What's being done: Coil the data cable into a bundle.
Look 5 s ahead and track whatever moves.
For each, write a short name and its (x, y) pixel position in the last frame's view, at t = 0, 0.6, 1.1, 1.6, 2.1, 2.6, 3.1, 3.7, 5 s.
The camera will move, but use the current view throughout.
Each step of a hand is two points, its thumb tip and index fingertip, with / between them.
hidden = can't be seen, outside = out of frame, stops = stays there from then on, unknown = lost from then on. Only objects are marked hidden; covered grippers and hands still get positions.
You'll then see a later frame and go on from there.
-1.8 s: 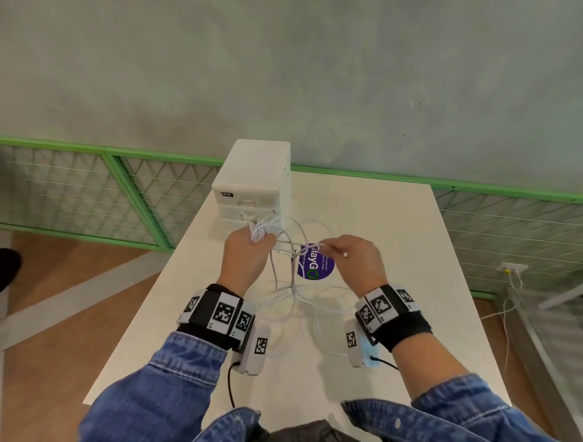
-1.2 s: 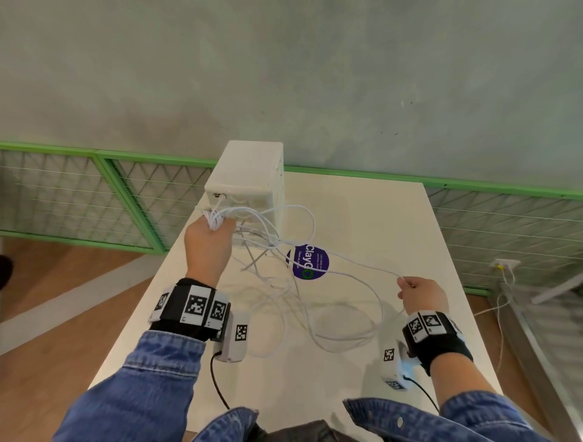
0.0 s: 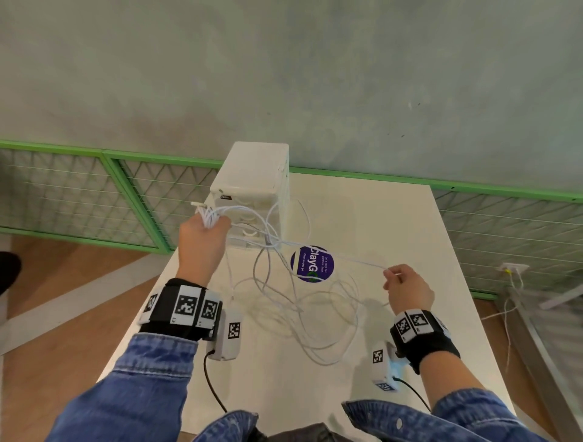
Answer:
white data cable bunch: (268, 242) (292, 249) (276, 247) (288, 254) (266, 245) (286, 252) (277, 250) (288, 255) (295, 273)
left hand: (226, 220)/(221, 229) (269, 226)/(257, 240) (234, 224)/(227, 235) (275, 231)/(264, 246) (221, 228)/(212, 238) (267, 231)/(256, 244) (238, 235)/(227, 247) (268, 239)/(257, 250) (279, 258)/(276, 271)
right hand: (390, 273)/(385, 275) (327, 252)/(319, 248) (398, 267)/(391, 264) (317, 259)/(307, 252) (401, 250)/(392, 246) (315, 261)/(312, 253) (371, 241)/(366, 242) (332, 262)/(327, 236) (339, 258)/(337, 247)

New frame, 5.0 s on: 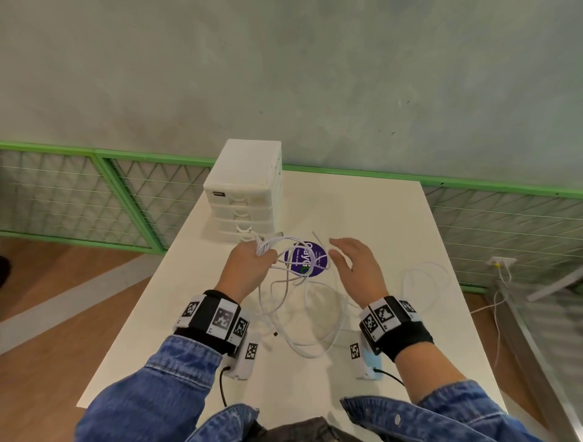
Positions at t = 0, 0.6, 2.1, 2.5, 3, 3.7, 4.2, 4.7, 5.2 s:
white data cable bunch: (288, 266) (290, 262) (288, 255) (295, 250) (275, 241) (284, 247) (283, 271) (282, 265) (281, 258)
left hand: (272, 252)/(269, 264) (254, 249)/(250, 259) (280, 232)/(278, 244) (283, 227)/(274, 238) (241, 207)/(248, 214) (247, 215)/(247, 230) (268, 224)/(268, 238) (301, 246)/(288, 251) (269, 218)/(268, 236)
right hand: (331, 251)/(329, 240) (373, 251)/(370, 244) (317, 262)/(305, 261) (303, 262)/(292, 260) (363, 296)/(363, 290) (363, 237)/(353, 238) (325, 238)/(323, 209) (302, 238)/(294, 235) (324, 252)/(319, 260)

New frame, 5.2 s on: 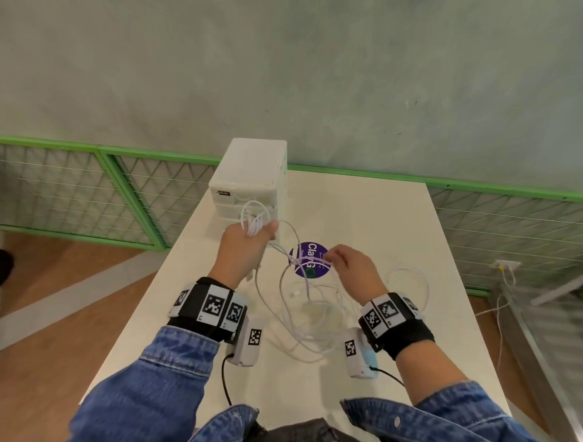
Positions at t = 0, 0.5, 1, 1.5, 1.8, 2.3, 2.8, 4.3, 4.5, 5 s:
white data cable bunch: (287, 260) (269, 269) (284, 257) (266, 284) (286, 263) (284, 264) (311, 257) (329, 256) (333, 246) (327, 247)
left hand: (275, 219)/(274, 238) (240, 201)/(240, 220) (265, 212)/(267, 231) (231, 209)/(229, 226) (280, 216)/(278, 233) (265, 216)/(263, 234) (311, 226)/(307, 246) (333, 252)/(325, 257) (340, 232)/(328, 241) (330, 238)/(322, 247)
right hand: (330, 254)/(324, 262) (393, 293)/(387, 289) (334, 257)/(331, 266) (405, 303)/(403, 302) (347, 257)/(357, 218) (393, 264)/(380, 262) (327, 248)/(321, 240) (347, 227)/(344, 216) (344, 230)/(344, 216) (350, 220)/(344, 210)

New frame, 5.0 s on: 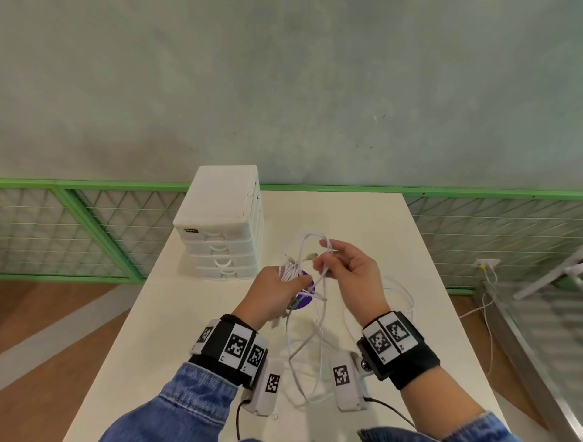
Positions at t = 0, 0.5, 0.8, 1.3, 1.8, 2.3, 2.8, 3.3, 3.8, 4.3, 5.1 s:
white data cable bunch: (305, 287) (292, 287) (289, 288) (294, 284) (300, 289) (300, 286) (291, 280) (298, 284) (283, 278) (307, 261) (274, 263)
left hand: (307, 276)/(299, 289) (270, 262)/(269, 274) (265, 263)/(262, 276) (277, 263)/(273, 278) (281, 267)/(278, 280) (278, 257)/(275, 275) (257, 256)/(255, 276) (278, 255)/(272, 274) (254, 255)/(248, 274) (304, 220)/(303, 240) (236, 247)/(233, 263)
right hand: (327, 255)/(320, 244) (341, 289)/(330, 267) (333, 280)/(339, 255) (316, 278)/(307, 274) (381, 268)/(374, 232) (315, 290)/(305, 262) (400, 280)/(393, 276) (315, 279)/(307, 285) (418, 266)/(402, 267) (312, 268)/(306, 260) (404, 264)/(397, 264)

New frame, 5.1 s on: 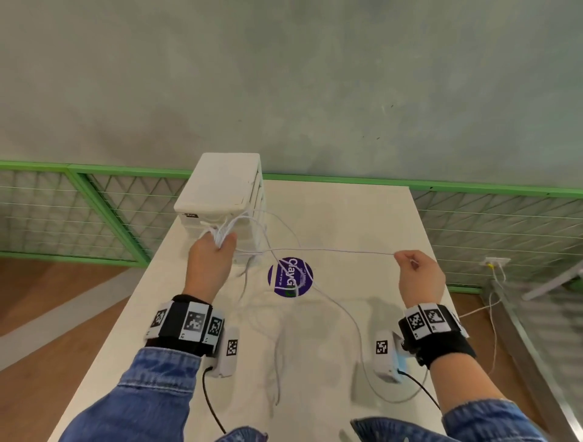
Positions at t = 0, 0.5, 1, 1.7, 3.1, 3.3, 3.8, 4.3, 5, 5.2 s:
white data cable bunch: (269, 250) (271, 254) (268, 273) (247, 264) (292, 272) (291, 264) (297, 254) (277, 243) (279, 238) (295, 260)
left hand: (231, 232)/(228, 248) (270, 237)/(264, 254) (257, 244)/(252, 261) (230, 250)/(228, 267) (300, 296)/(279, 296) (297, 268)/(280, 286) (305, 261)/(294, 281) (260, 184)/(278, 211) (289, 229)/(285, 253) (315, 260)/(297, 281)
right hand: (400, 256)/(394, 256) (315, 262)/(306, 257) (367, 249)/(371, 228) (418, 249)/(404, 246) (354, 246)/(350, 246) (358, 252)/(348, 219) (308, 252)/(290, 248) (285, 284)/(272, 288) (289, 266)/(284, 259) (309, 255)/(311, 251)

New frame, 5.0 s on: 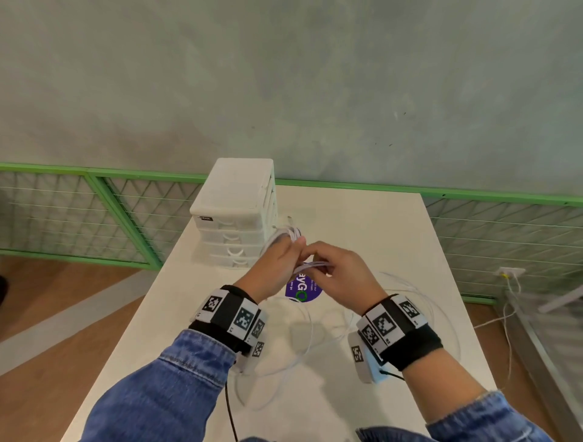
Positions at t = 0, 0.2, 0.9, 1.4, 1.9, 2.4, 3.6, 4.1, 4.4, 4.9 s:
white data cable bunch: (293, 242) (309, 263) (313, 238) (290, 229) (267, 228) (312, 259) (256, 205) (305, 257) (312, 256) (297, 231)
left hand: (304, 233)/(299, 257) (329, 264)/(311, 284) (299, 205)/(323, 245) (260, 186)/(301, 212) (283, 222)/(290, 238) (326, 257)/(317, 281) (263, 195)/(276, 199) (313, 238)/(311, 277) (316, 230)/(323, 271) (285, 189)/(317, 218)
right hand: (303, 269)/(299, 262) (323, 259)/(325, 255) (317, 273)/(311, 275) (309, 286)/(302, 291) (297, 288)/(291, 291) (328, 247)/(315, 236) (290, 294)/(284, 289) (316, 247)/(314, 242) (333, 245)/(316, 224) (310, 269)/(302, 280)

